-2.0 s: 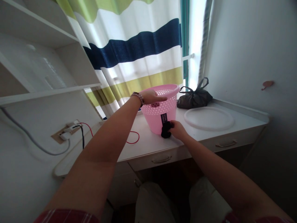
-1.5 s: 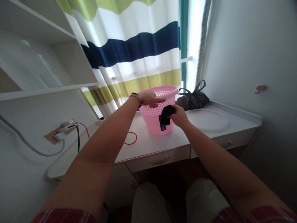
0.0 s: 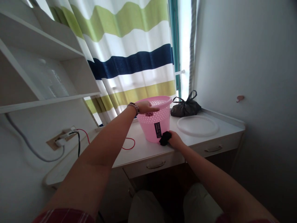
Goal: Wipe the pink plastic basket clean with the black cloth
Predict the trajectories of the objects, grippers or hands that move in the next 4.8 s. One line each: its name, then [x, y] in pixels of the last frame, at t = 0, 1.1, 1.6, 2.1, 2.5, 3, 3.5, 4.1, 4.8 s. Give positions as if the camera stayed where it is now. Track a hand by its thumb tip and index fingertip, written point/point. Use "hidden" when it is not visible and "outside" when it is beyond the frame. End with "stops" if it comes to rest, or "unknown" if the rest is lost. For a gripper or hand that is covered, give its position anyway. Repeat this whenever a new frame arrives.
black cloth: [165, 138] [168, 136] [169, 136] [168, 122] [167, 124] [169, 133] [165, 119] [167, 132] [168, 135]
left hand: [158, 111]/[151, 115] [151, 114]/[151, 113] [161, 116]/[159, 110] [159, 114]/[156, 115] [162, 112]/[157, 115] [162, 112]/[156, 115] [159, 115]/[155, 115] stops
right hand: [167, 137]/[166, 135] [169, 135]/[167, 135] [169, 135]/[168, 134] [169, 120]/[169, 119] [168, 125]/[167, 122] [169, 131]/[169, 131] [168, 124]/[165, 118] [167, 133]/[167, 129] [169, 135]/[170, 129]

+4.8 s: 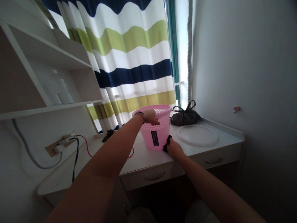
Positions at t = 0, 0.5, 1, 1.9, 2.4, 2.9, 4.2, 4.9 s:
black cloth: [167, 144] [168, 143] [168, 124] [169, 143] stops
right hand: [168, 144]/[169, 138] [170, 144]/[171, 141] [170, 125]/[170, 118] [171, 144]/[171, 140] [171, 144]/[171, 141] [171, 144]/[171, 141] [171, 144]/[171, 141] [171, 139]/[170, 137]

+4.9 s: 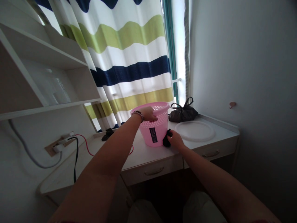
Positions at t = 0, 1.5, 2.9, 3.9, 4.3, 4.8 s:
black cloth: [167, 139] [166, 143] [166, 142] [160, 124] [168, 138] [167, 140]
right hand: [169, 135]/[168, 133] [168, 142]/[168, 140] [168, 142]/[169, 140] [163, 121]/[163, 117] [169, 137]/[169, 135] [169, 140]/[170, 135]

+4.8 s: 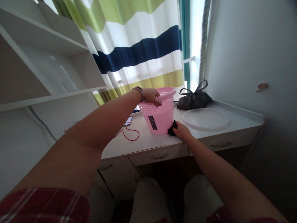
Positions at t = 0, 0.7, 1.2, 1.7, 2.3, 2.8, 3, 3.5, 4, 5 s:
black cloth: [172, 129] [160, 109] [167, 130] stops
right hand: [173, 129]/[175, 124] [165, 105]/[166, 104] [171, 130]/[170, 125] [171, 133]/[169, 128] stops

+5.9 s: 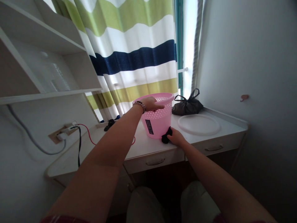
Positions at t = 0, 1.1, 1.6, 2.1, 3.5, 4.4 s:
black cloth: [166, 136] [165, 128] [163, 116] hidden [165, 132] [164, 132]
left hand: [164, 108]/[157, 110] [161, 109]/[155, 111] [163, 106]/[156, 111] [162, 106]/[155, 111] [158, 107]/[153, 111] [156, 111]/[153, 111]
right hand: [169, 137]/[168, 131] [168, 126]/[167, 122] [166, 112]/[168, 112] unknown

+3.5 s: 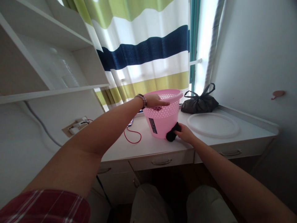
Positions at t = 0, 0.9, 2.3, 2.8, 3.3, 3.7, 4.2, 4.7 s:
pink plastic basket: [162, 116] [161, 113] hidden [164, 118] [159, 121] stops
black cloth: [173, 133] [172, 131] hidden [185, 124] [180, 131] [184, 132] [169, 151] [162, 151]

